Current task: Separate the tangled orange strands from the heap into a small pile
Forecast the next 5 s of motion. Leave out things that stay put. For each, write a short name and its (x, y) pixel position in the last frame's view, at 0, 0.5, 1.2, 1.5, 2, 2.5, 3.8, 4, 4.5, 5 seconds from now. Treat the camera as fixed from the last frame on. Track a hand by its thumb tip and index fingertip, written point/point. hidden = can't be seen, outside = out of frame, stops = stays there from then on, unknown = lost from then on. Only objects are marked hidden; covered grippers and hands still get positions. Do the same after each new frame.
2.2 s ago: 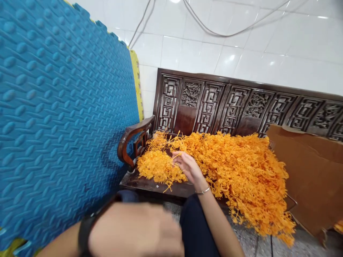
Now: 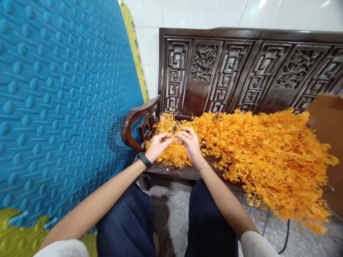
orange branched plastic sprig: (171, 146) (176, 164) (180, 155) (180, 154) (164, 140) (158, 138) (162, 141) (160, 140) (158, 137) (161, 136)
left hand: (175, 139)/(173, 141) (177, 141)/(172, 148) (181, 136)/(172, 143) (178, 135)/(173, 142) (172, 132)/(170, 138) (168, 136)/(166, 133) (176, 143)/(173, 133) (176, 146)/(168, 133) (170, 142)/(166, 134) (168, 142)/(171, 129)
right hand: (178, 136)/(182, 130) (176, 138)/(178, 131) (181, 132)/(191, 131) (179, 132)/(188, 130) (185, 138)/(186, 135) (183, 147)/(184, 145) (175, 140)/(178, 138) (177, 139)/(179, 138) (171, 147)/(172, 139) (175, 141)/(177, 140)

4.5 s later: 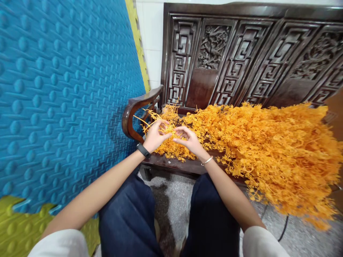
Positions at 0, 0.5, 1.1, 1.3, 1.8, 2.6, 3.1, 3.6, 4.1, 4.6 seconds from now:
orange branched plastic sprig: (160, 129) (163, 128) (167, 138) (165, 144) (165, 142) (165, 135) (161, 130) (159, 131) (161, 132) (162, 132)
left hand: (173, 134)/(169, 126) (171, 134)/(174, 121) (177, 135)/(173, 138) (176, 140)/(168, 144) (172, 134)/(165, 139) (171, 133)/(172, 128) (166, 134)/(169, 123) (170, 131)/(164, 126) (172, 134)/(169, 129) (174, 134)/(169, 130)
right hand: (174, 140)/(175, 132) (178, 133)/(181, 133) (178, 136)/(181, 130) (179, 136)/(179, 134) (175, 132)/(174, 134) (183, 137)/(181, 137) (187, 127)/(185, 124) (178, 134)/(178, 132) (173, 134)/(173, 132) (178, 131)/(180, 131)

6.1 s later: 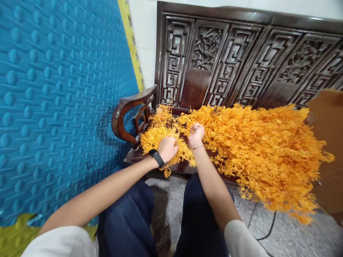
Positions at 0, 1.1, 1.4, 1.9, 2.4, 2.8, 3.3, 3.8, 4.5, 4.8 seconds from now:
orange branched plastic sprig: (168, 151) (143, 134) (138, 129) (136, 129) (139, 131) (149, 135) (155, 145) (160, 165) (153, 141) (151, 135)
left hand: (177, 144)/(178, 148) (157, 136)/(156, 127) (155, 133)/(154, 122) (154, 133)/(152, 118) (156, 135)/(156, 121) (172, 145)/(165, 132) (168, 141)/(159, 146) (176, 157)/(164, 163) (155, 140)/(164, 128) (150, 136)/(162, 122)
right hand: (189, 125)/(191, 126) (179, 139)/(178, 138) (176, 134)/(175, 136) (169, 134)/(167, 135) (158, 145)/(157, 141) (166, 138)/(166, 137) (171, 133)/(172, 134) (199, 121)/(199, 122) (179, 148)/(178, 148) (185, 150)/(185, 150)

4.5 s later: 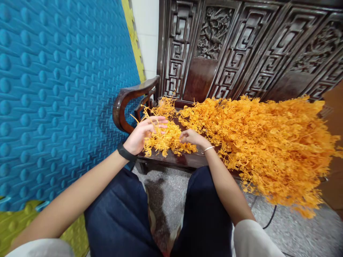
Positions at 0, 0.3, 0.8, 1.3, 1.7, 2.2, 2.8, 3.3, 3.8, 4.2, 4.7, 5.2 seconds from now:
orange branched plastic sprig: (154, 133) (152, 126) (156, 130) (146, 120) (143, 116) (161, 130) (164, 136) (157, 135) (157, 132) (158, 131) (155, 122) (149, 117)
left hand: (157, 132)/(166, 119) (152, 128)/(165, 112) (153, 124)/(167, 112) (157, 120)/(161, 111) (161, 119)/(168, 117) (180, 141)/(169, 140) (174, 135)/(171, 143) (164, 128)/(161, 136) (166, 126)/(161, 132) (170, 127)/(166, 129) (170, 128)/(164, 121) (169, 124)/(160, 117)
right hand: (181, 141)/(180, 141) (187, 143)/(187, 143) (192, 140)/(192, 138) (185, 123)/(182, 127) (163, 139)/(161, 135) (174, 132)/(173, 131) (174, 129)/(177, 133) (215, 115)/(215, 118) (192, 139)/(191, 137) (192, 141)/(193, 139) (177, 139)/(176, 140) (180, 130)/(179, 131)

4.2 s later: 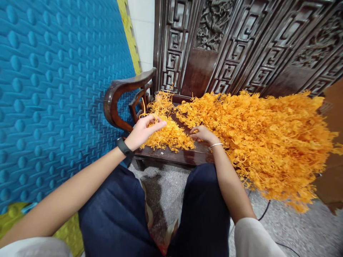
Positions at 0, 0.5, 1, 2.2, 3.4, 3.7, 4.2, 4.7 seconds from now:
orange branched plastic sprig: (153, 127) (150, 118) (143, 112) (158, 128) (153, 124) (155, 125) (153, 121) (153, 121)
left hand: (166, 123)/(163, 125) (166, 125)/(160, 117) (165, 120)/(156, 112) (166, 124)/(159, 139) (158, 117)/(164, 121) (165, 123)/(171, 121) (163, 135)/(170, 104) (173, 132)/(172, 105)
right hand: (190, 138)/(190, 136) (174, 136)/(173, 137) (177, 126)/(177, 128) (206, 109)/(208, 111) (179, 126)/(178, 126) (181, 122)/(178, 122) (172, 134)/(169, 131) (169, 134)/(168, 131)

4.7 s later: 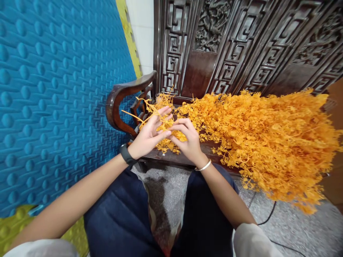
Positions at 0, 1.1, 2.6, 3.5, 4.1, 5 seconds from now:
orange branched plastic sprig: (153, 123) (160, 143) (156, 141) (147, 136) (148, 128) (154, 122)
left hand: (173, 133)/(171, 107) (173, 134)/(166, 141) (168, 136)/(161, 142) (153, 125)/(155, 130) (147, 136)/(158, 126) (162, 137)/(164, 108)
right hand: (169, 136)/(168, 132) (178, 124)/(179, 125) (192, 137)/(193, 134) (195, 134)/(194, 133) (170, 129)/(167, 131) (188, 122)/(190, 120)

